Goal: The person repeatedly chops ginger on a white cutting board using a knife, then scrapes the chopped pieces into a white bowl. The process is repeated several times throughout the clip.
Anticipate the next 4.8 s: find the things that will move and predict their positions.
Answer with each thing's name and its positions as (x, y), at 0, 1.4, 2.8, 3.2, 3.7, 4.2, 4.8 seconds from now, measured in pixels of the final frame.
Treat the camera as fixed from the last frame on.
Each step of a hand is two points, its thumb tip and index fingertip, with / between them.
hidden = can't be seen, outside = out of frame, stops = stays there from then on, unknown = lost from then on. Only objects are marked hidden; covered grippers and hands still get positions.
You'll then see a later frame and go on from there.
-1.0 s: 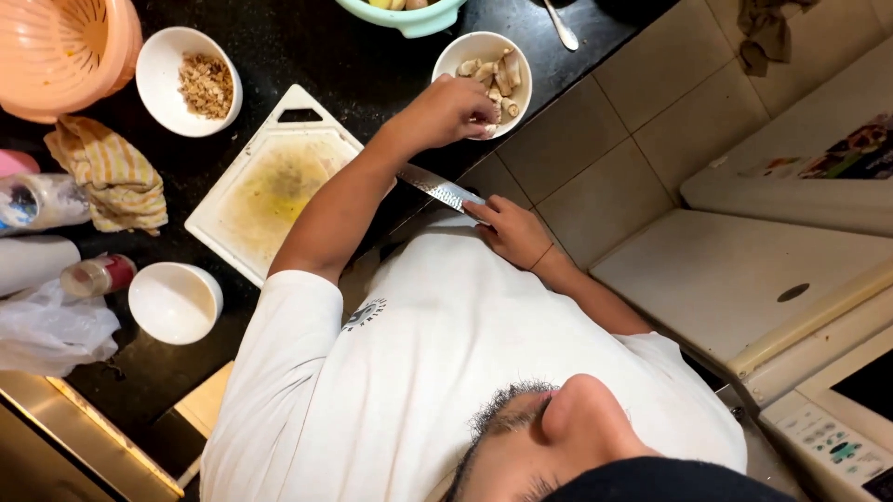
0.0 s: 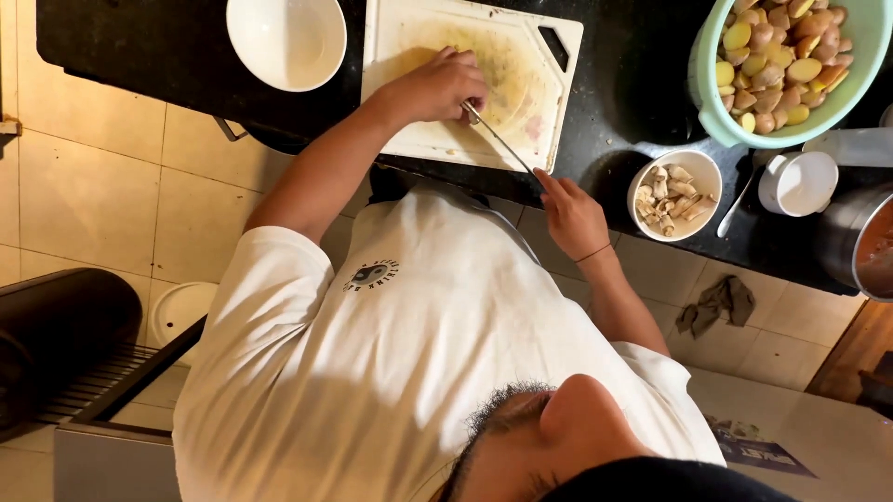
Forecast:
kitchen knife: (508, 146) (520, 170) (518, 141) (491, 83) (481, 78) (477, 72) (479, 85)
piece of ginger: (472, 113) (456, 131) (463, 123) (485, 114) (483, 111) (480, 106) (485, 104)
left hand: (465, 124)/(471, 116) (448, 135)/(455, 123) (458, 123)/(463, 116) (477, 115)/(478, 117) (462, 110)/(468, 114) (468, 110)/(470, 112) (473, 115)/(470, 113)
right hand: (548, 198)/(538, 171) (565, 222)/(552, 193) (541, 189)/(542, 171) (509, 139)/(512, 129) (508, 142)/(505, 117) (501, 144)/(501, 114) (499, 154)/(500, 123)

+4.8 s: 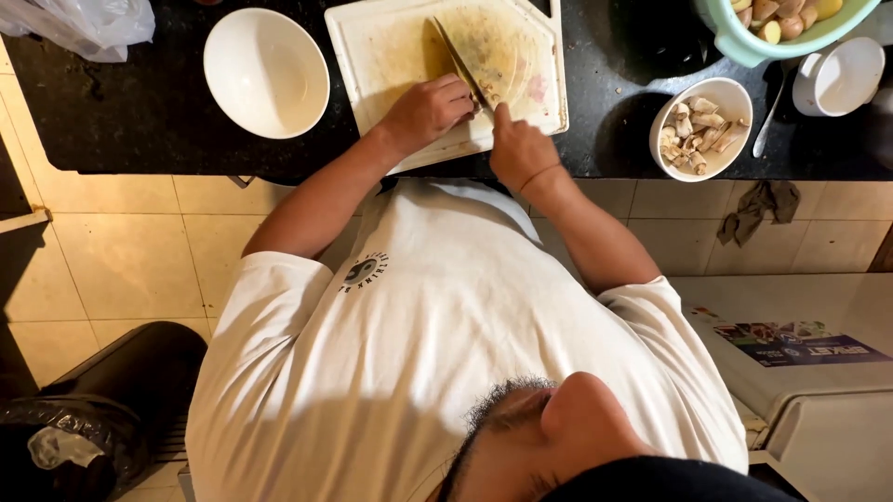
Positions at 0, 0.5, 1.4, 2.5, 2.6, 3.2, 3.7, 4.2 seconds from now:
kitchen knife: (469, 75) (469, 78) (466, 77) (453, 71) (451, 70) (453, 70) (503, 134) (519, 106)
left hand: (471, 113)/(467, 111) (472, 110)/(466, 109) (472, 108)/(465, 107) (449, 101)/(453, 111) (449, 100)/(449, 112) (451, 105)/(456, 104) (481, 146)/(493, 86) (453, 109)/(451, 62)
right hand: (505, 141)/(499, 108) (501, 144)/(497, 108) (499, 145)/(497, 119) (489, 138)/(486, 110) (485, 140)/(481, 118) (481, 131)/(487, 107) (524, 179)/(528, 159) (550, 170)/(541, 140)

